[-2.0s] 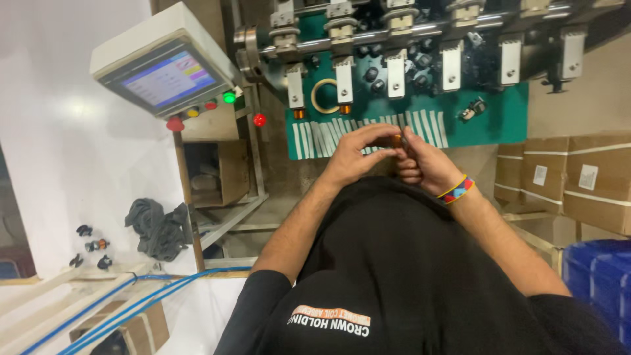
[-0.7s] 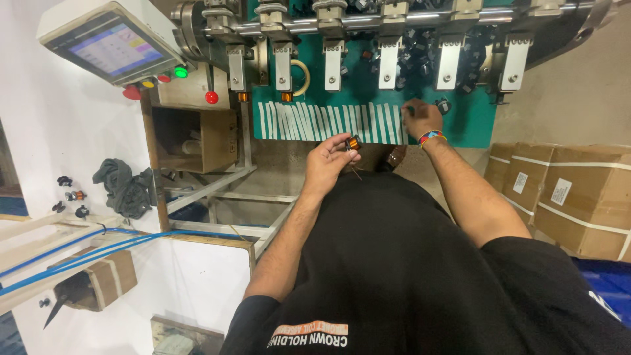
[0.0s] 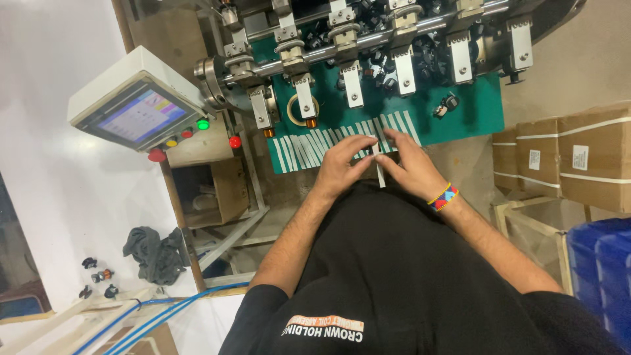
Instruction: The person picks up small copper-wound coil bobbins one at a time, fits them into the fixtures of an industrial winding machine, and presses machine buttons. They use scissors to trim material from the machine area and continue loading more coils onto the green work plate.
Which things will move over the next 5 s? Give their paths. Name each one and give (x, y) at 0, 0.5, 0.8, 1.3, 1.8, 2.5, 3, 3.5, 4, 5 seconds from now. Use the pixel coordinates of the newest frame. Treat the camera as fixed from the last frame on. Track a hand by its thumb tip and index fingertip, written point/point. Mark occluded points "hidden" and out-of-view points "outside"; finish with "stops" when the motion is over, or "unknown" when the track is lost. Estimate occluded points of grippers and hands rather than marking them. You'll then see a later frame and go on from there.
copper-wound coil bobbin: (375, 149) (361, 158) (375, 155) (404, 155) (449, 102) stops
copper-wound coil bobbin: (311, 123) (311, 123) (311, 123) (311, 123) (311, 123) (311, 123) (318, 132) (341, 146) (386, 161) (365, 144)
white tape strip: (380, 168) (358, 159) (376, 153) (401, 158) hidden hidden hidden hidden hidden hidden
white tape strip: (411, 127) (411, 127) (411, 127) (411, 127) (411, 127) (411, 127) (411, 127) (411, 127) (411, 127) (398, 127)
left hand: (371, 157)/(374, 139) (351, 158)/(364, 151) (368, 171)/(367, 130) (397, 161)/(391, 142) (327, 95)/(311, 87) (280, 129)/(277, 129) (331, 150)/(329, 147) (347, 156)/(348, 135) (375, 167)/(379, 149) (364, 155)/(356, 138)
right hand: (383, 159)/(384, 144) (375, 155)/(376, 141) (385, 153)/(382, 146) (406, 166)/(404, 149) (437, 119)/(447, 112) (373, 162)/(374, 154) (331, 125)/(326, 139) (363, 140)/(358, 162) (395, 148)/(395, 150) (395, 126)/(396, 124)

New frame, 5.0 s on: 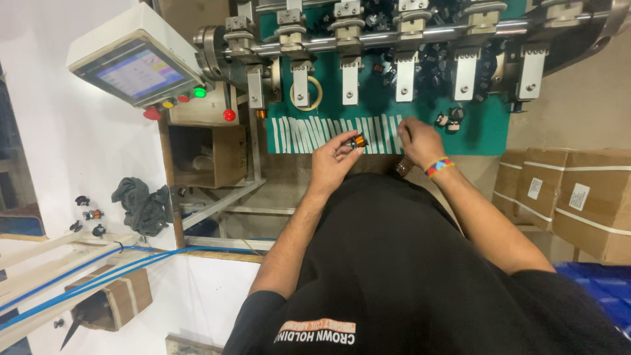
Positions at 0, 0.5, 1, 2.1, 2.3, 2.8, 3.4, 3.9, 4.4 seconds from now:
copper-wound coil bobbin: (358, 142) (360, 143) (346, 153) (405, 148) (439, 122) (441, 113) stops
copper-wound coil bobbin: (261, 113) (261, 113) (261, 113) (261, 113) (261, 113) (261, 113) (270, 138) (299, 132) (360, 141)
white tape strip: (400, 128) (365, 169) (348, 153) (404, 148) hidden hidden hidden hidden hidden
left hand: (359, 151)/(356, 131) (361, 156)/(369, 134) (347, 152)/(359, 141) (384, 145)/(375, 134) (292, 106)/(283, 104) (240, 98)/(241, 94) (278, 141)/(277, 130) (323, 136)/(323, 117) (361, 146)/(362, 128)
right hand: (398, 126)/(400, 124) (372, 147)/(374, 129) (372, 159)/(373, 155) (405, 154)/(404, 144) (430, 127)/(435, 123) (359, 149)/(360, 139) (300, 132)/(301, 149) (338, 152)/(332, 165) (365, 158)/(368, 159)

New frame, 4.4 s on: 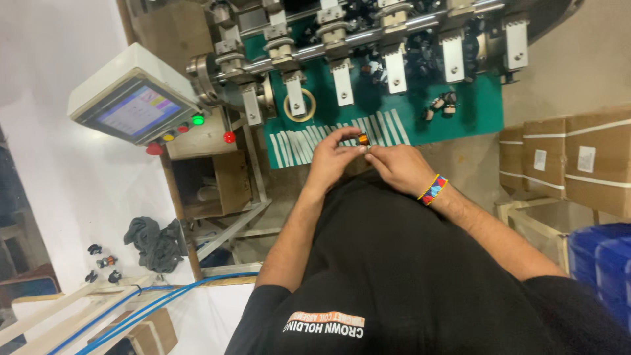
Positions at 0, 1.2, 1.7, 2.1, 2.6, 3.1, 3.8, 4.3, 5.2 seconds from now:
copper-wound coil bobbin: (362, 139) (333, 158) (260, 211) (254, 237) (240, 197) (313, 135) (354, 150) (350, 141) (330, 156)
white tape strip: (400, 126) (400, 126) (400, 126) (400, 126) (400, 126) (400, 126) (393, 121) (353, 154) (319, 160)
empty black bobbin: (511, 79) (407, 128) (216, 170) (111, 272) stops
left hand: (363, 147)/(360, 130) (344, 156)/(338, 143) (277, 204)/(270, 197) (265, 235)/(260, 228) (253, 194)/(245, 185) (317, 142)/(313, 126) (357, 158)/(349, 144) (353, 150)/(341, 121) (315, 156)/(331, 151)
right hand: (368, 158)/(371, 159) (412, 117)/(414, 122) (232, 166)/(231, 159) (142, 239)/(127, 233) (296, 165)/(297, 157) (365, 160)/(368, 152) (384, 105)/(382, 99) (361, 149)/(355, 137) (337, 152)/(338, 145)

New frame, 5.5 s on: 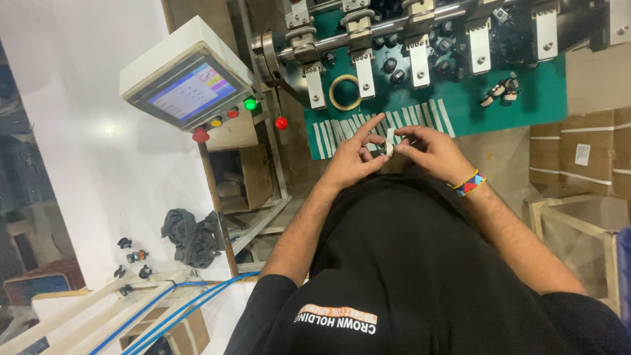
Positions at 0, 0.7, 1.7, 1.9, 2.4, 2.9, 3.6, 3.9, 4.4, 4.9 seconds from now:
copper-wound coil bobbin: (388, 148) (418, 145) hidden hidden (490, 137) (490, 137) hidden hidden hidden hidden
white tape strip: (389, 141) (431, 140) hidden hidden hidden hidden hidden hidden hidden hidden
handful of black bobbins: hidden hidden hidden hidden hidden hidden (373, 63) (380, 117) (413, 126) (439, 115)
empty black bobbin: hidden hidden hidden hidden hidden hidden hidden hidden (444, 106) (527, 100)
left hand: (382, 160)/(381, 119) (417, 134)/(417, 140) (373, 73)/(370, 40) (400, 38)/(388, 1) (403, 42)/outside (392, 52)/(388, 22) (392, 51)/(378, 40) (375, 85)/(397, 94) (417, 93)/(441, 97) (445, 77)/(463, 90)
right hand: (401, 147)/(399, 134) (434, 151)/(430, 131) (490, 165)/(490, 152) (500, 185)/(498, 180) (493, 193)/(493, 192) (489, 184)/(490, 177) (473, 137)/(493, 122) (454, 149)/(458, 141) (431, 118)/(439, 113) (508, 107)/(497, 104)

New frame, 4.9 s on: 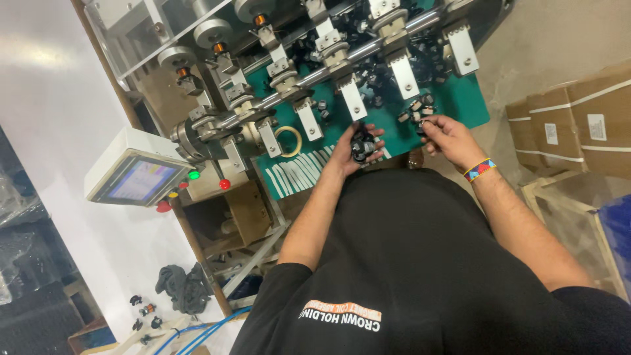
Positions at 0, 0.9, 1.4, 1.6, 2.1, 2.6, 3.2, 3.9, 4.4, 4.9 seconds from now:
handful of black bobbins: (363, 146) (389, 160) (390, 153) (389, 150) (399, 135) (389, 139) (370, 150) (352, 180) (326, 169) (313, 184)
empty black bobbin: (422, 126) (468, 83) stops
empty black bobbin: hidden hidden hidden hidden (421, 126) (419, 124) (408, 102) (415, 102) stops
empty black bobbin: hidden hidden hidden hidden hidden hidden hidden hidden (333, 164) (321, 139)
left hand: (357, 113)/(379, 119) (383, 133)/(392, 130) (397, 142)/(394, 127) (393, 141)/(393, 131) (405, 127)/(402, 111) (395, 130)/(392, 117) (383, 150)/(376, 131) (355, 171)/(358, 159) (341, 166)/(336, 152) (328, 181)/(323, 167)
right hand: (425, 124)/(419, 121) (449, 96)/(447, 93) (453, 84)/(448, 89) (455, 82)/(450, 85) (420, 133)/(409, 126) (414, 134)/(413, 124) (401, 109)/(398, 109) (370, 120)/(368, 116) (350, 158)/(346, 160) (336, 138)/(335, 135)

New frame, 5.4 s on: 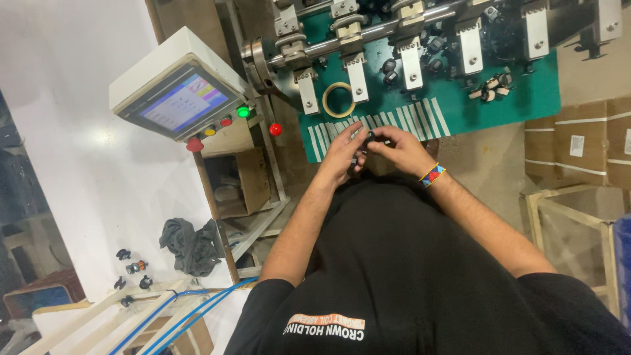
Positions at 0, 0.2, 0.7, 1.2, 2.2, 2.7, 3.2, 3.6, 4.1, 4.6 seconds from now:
handful of black bobbins: (358, 153) (342, 153) (331, 151) (334, 141) (313, 119) stops
empty black bobbin: (372, 139) (366, 121) (361, 107) stops
left hand: (362, 128)/(363, 123) (344, 135)/(350, 134) (331, 141)/(343, 142) (333, 136)/(342, 135) (320, 151)/(326, 152) (324, 154)/(329, 154) (321, 164)/(325, 165) (365, 156)/(368, 156) (397, 161)/(398, 160) (409, 158)/(409, 158)
right hand: (373, 145)/(369, 136) (373, 124)/(368, 122) (370, 111)/(366, 115) (370, 110)/(366, 113) (317, 131)/(317, 130) (358, 133)/(373, 132) (444, 33)/(448, 33) (459, 15)/(449, 17) (448, 38)/(449, 29) (465, 11)/(469, 8)

